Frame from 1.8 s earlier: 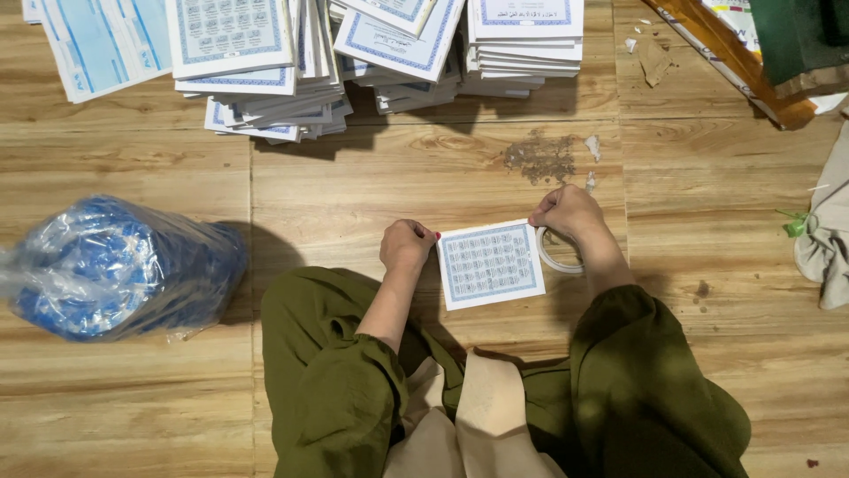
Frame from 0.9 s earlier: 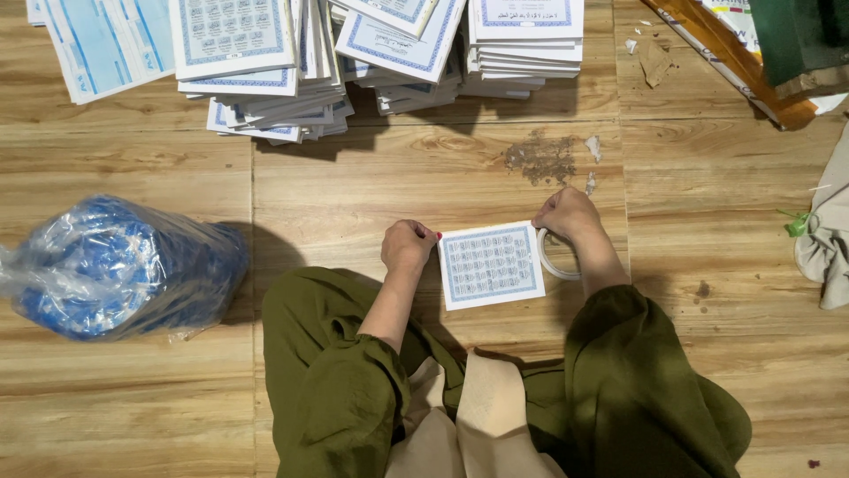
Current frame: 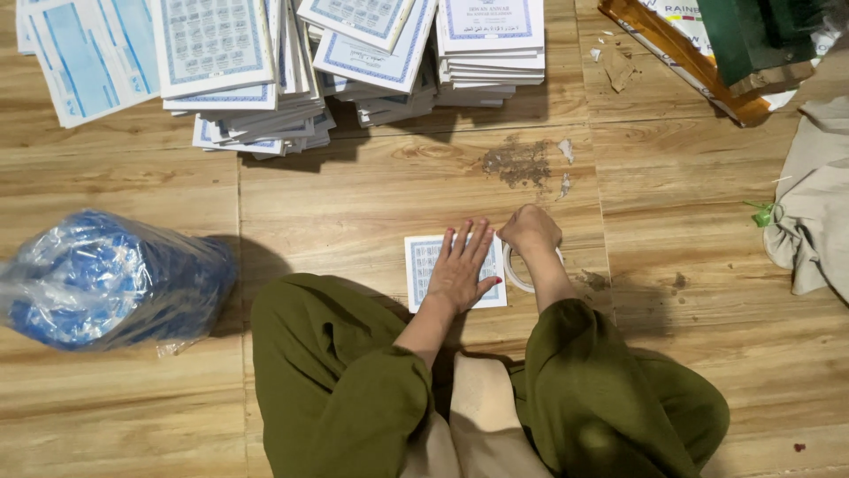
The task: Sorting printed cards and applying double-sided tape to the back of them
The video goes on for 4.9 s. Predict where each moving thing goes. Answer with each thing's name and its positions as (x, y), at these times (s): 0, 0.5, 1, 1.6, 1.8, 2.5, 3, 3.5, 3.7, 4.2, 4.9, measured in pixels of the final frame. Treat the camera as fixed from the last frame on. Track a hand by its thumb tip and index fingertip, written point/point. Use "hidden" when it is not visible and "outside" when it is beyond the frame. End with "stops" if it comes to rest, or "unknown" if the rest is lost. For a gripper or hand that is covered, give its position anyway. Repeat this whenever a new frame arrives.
white printed booklet with blue border: (454, 272) (453, 272) (453, 269) (368, 207) (342, 204) stops
white printed booklet with blue border: (212, 33) (212, 33) (212, 33) (212, 33) (212, 33) (212, 33) (212, 33) (212, 33) (203, 18) (428, 163) (475, 236)
roll of white double-sided tape: (531, 266) (530, 268) (549, 293) (526, 312) (523, 312) (521, 321) (521, 322) (511, 321) (519, 319) (517, 306) (478, 317)
clear plastic bag of blue items: (113, 283) (113, 283) (113, 283) (113, 283) (113, 283) (132, 251) (42, 166) (42, 181) stops
left hand: (504, 274)/(487, 229) (510, 283)/(498, 229) (469, 291)/(463, 221) (344, 206)/(321, 172) (258, 249)/(182, 241) (143, 277)/(64, 282) (14, 165)/outside (265, 45)/(105, 2) (277, 69)/(148, 13) (422, 245)/(382, 130) (441, 269)/(453, 228)
right hand: (506, 234)/(507, 234) (506, 234)/(504, 235) (510, 242)/(533, 241) (520, 257)/(536, 250) (504, 264)/(525, 252) (504, 277)/(513, 269) (508, 275)/(515, 272) (496, 274)/(504, 272) (506, 273)/(513, 275) (517, 273)/(524, 259) (461, 283)/(462, 284)

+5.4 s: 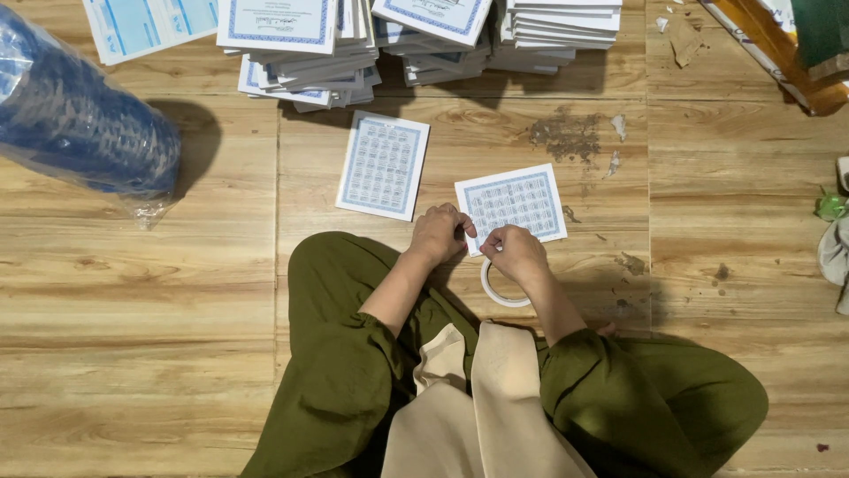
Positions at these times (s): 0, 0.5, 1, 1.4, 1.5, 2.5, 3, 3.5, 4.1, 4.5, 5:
white printed booklet with blue border: (511, 208) (510, 210) (510, 207) (510, 210) (510, 210) (512, 211) (515, 211) (507, 210) (503, 206) (484, 189) (529, 237)
roll of white double-sided tape: (508, 280) (507, 281) (506, 279) (555, 257) (582, 250) (596, 267) (596, 267) (578, 276) (604, 248) (569, 297) (630, 258)
left hand: (465, 245)/(468, 236) (464, 251)/(468, 237) (469, 246)/(469, 230) (464, 237)/(469, 221) (464, 237)/(468, 221) (465, 252)/(468, 221) (469, 248)/(470, 223) (508, 298)/(462, 254) (547, 293)/(550, 245) (481, 222)/(487, 198) (519, 215)/(529, 186)
right hand: (486, 248)/(488, 250) (486, 250)/(488, 253) (488, 251)/(485, 254) (518, 249)/(529, 245) (551, 242)/(557, 238) (572, 238)/(574, 233) (573, 237)/(574, 234) (557, 242)/(559, 240) (558, 236)/(555, 238) (542, 231)/(573, 224) (647, 237)/(646, 232)

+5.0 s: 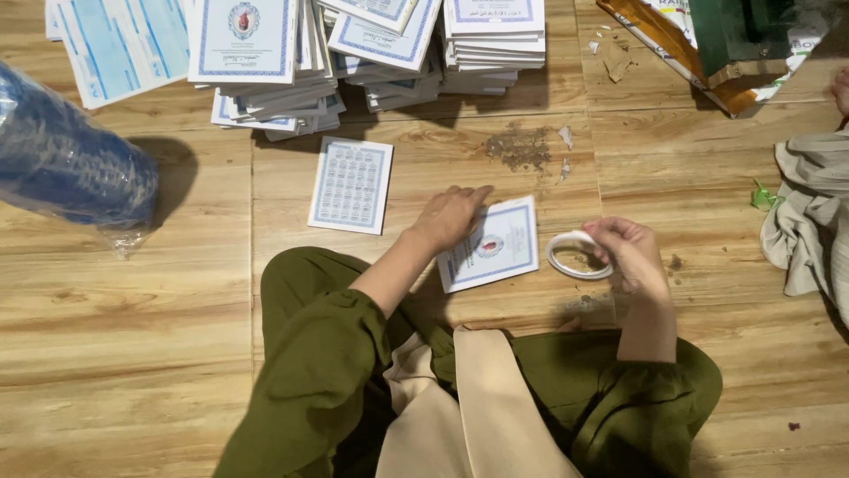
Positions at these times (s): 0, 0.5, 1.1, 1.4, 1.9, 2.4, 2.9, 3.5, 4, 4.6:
white printed booklet with blue border: (488, 244) (486, 274) (482, 275) (482, 275) (482, 275) (484, 276) (489, 280) (488, 280) (474, 281) (472, 279)
roll of white double-sided tape: (578, 255) (483, 270) (458, 273) (456, 273) (456, 273) (549, 262) (559, 276) (557, 275) (535, 277) (542, 275)
left hand: (477, 225)/(484, 197) (450, 275)/(448, 232) (429, 253)/(433, 244) (429, 253)/(434, 245) (430, 245)/(432, 246) (434, 246)/(436, 246) (437, 247)/(439, 247) (437, 247)/(439, 246) (527, 283)/(507, 236) (530, 287)/(514, 236)
right hand: (591, 234)/(590, 230) (468, 244)/(466, 240) (447, 245)/(448, 241) (449, 243)/(450, 241) (450, 244)/(451, 242) (522, 239)/(526, 235) (535, 243)/(539, 241) (536, 242)/(539, 241) (519, 241)/(522, 242) (521, 241)/(524, 242)

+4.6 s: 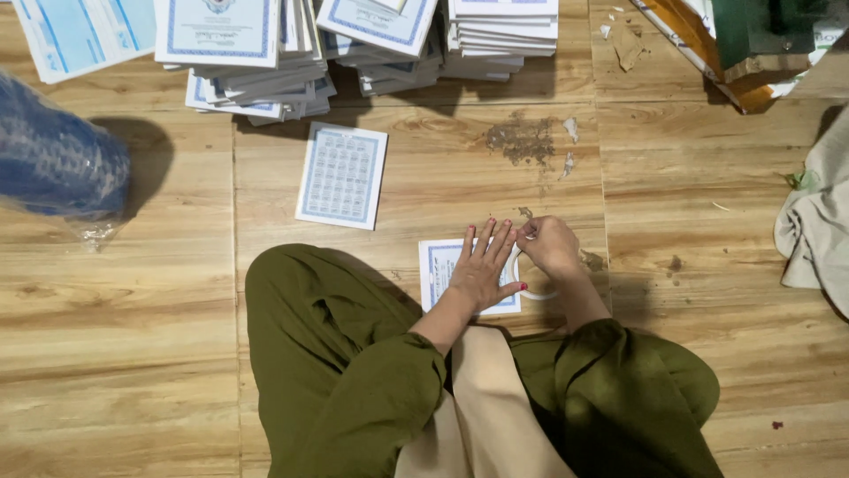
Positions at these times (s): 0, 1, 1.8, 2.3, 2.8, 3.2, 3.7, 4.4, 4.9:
white printed booklet with blue border: (468, 276) (457, 257) (343, 178) stops
white printed booklet with blue border: (218, 12) (218, 12) (218, 12) outside (451, 198) (476, 275) stops
roll of white double-sided tape: (540, 272) (552, 312) (548, 298) (544, 297) (547, 267) (499, 286) (454, 266) (451, 266) (533, 268)
left hand: (528, 286)/(514, 232) (440, 249)/(436, 233) (361, 216)/(320, 166) (266, 73)/(252, 21) (401, 150)/(395, 143) (437, 251)/(430, 234) (423, 241)/(430, 232) (428, 236)/(429, 232) (427, 235)/(428, 233)
right hand: (520, 237)/(523, 237) (516, 267)/(532, 253) (527, 261)/(536, 246) (521, 262)/(534, 248) (553, 250)/(552, 240) (500, 249)/(497, 253) (442, 231)/(447, 230) (444, 230)/(450, 232) (505, 242)/(508, 238)

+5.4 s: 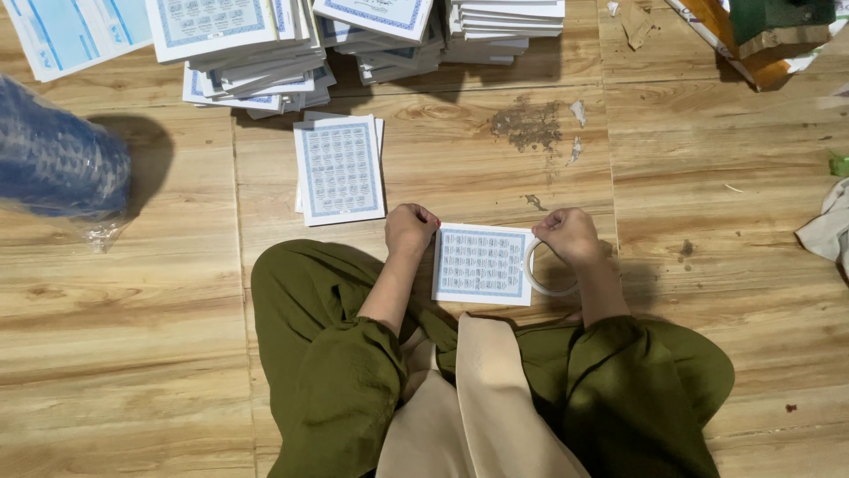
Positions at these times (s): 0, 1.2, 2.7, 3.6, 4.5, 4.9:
white printed booklet with blue border: (483, 264) (483, 263) (473, 260) (467, 220) (481, 219) (480, 220)
roll of white double-sided tape: (553, 267) (550, 266) (575, 260) (546, 268) (472, 292) (473, 291)
left hand: (433, 224)/(435, 223) (433, 225)/(434, 224) (510, 270)/(515, 219) (461, 263)/(457, 236) (439, 259)/(438, 232) (438, 257)/(437, 232)
right hand: (536, 232)/(541, 230) (537, 233)/(541, 232) (552, 211)/(560, 214) (543, 237)/(538, 236) (453, 258)/(455, 257) (455, 257)/(457, 256)

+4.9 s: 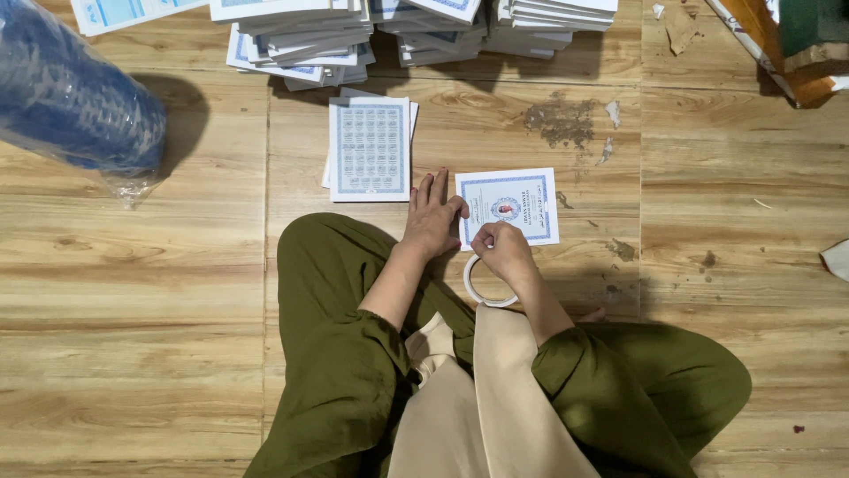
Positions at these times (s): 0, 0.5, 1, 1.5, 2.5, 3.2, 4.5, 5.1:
white printed booklet with blue border: (507, 208) (508, 208) (510, 208) (509, 205) (507, 204) (502, 198) (474, 169) (375, 140)
roll of white double-sided tape: (492, 280) (509, 278) (592, 269) (586, 267) (583, 265) (561, 273) (552, 276) (549, 272)
left hand: (461, 243)/(462, 218) (466, 246)/(463, 218) (470, 248)/(465, 217) (470, 248)/(465, 211) (464, 246)/(462, 207) (535, 273)/(511, 218) (435, 183)/(424, 171) (410, 115)/(378, 140)
right hand: (476, 245)/(479, 244) (482, 243)/(487, 244) (563, 245)/(566, 242) (564, 237)/(569, 234) (562, 234)/(567, 232) (549, 236)/(549, 238) (552, 212)/(542, 218) (544, 217)/(543, 219)

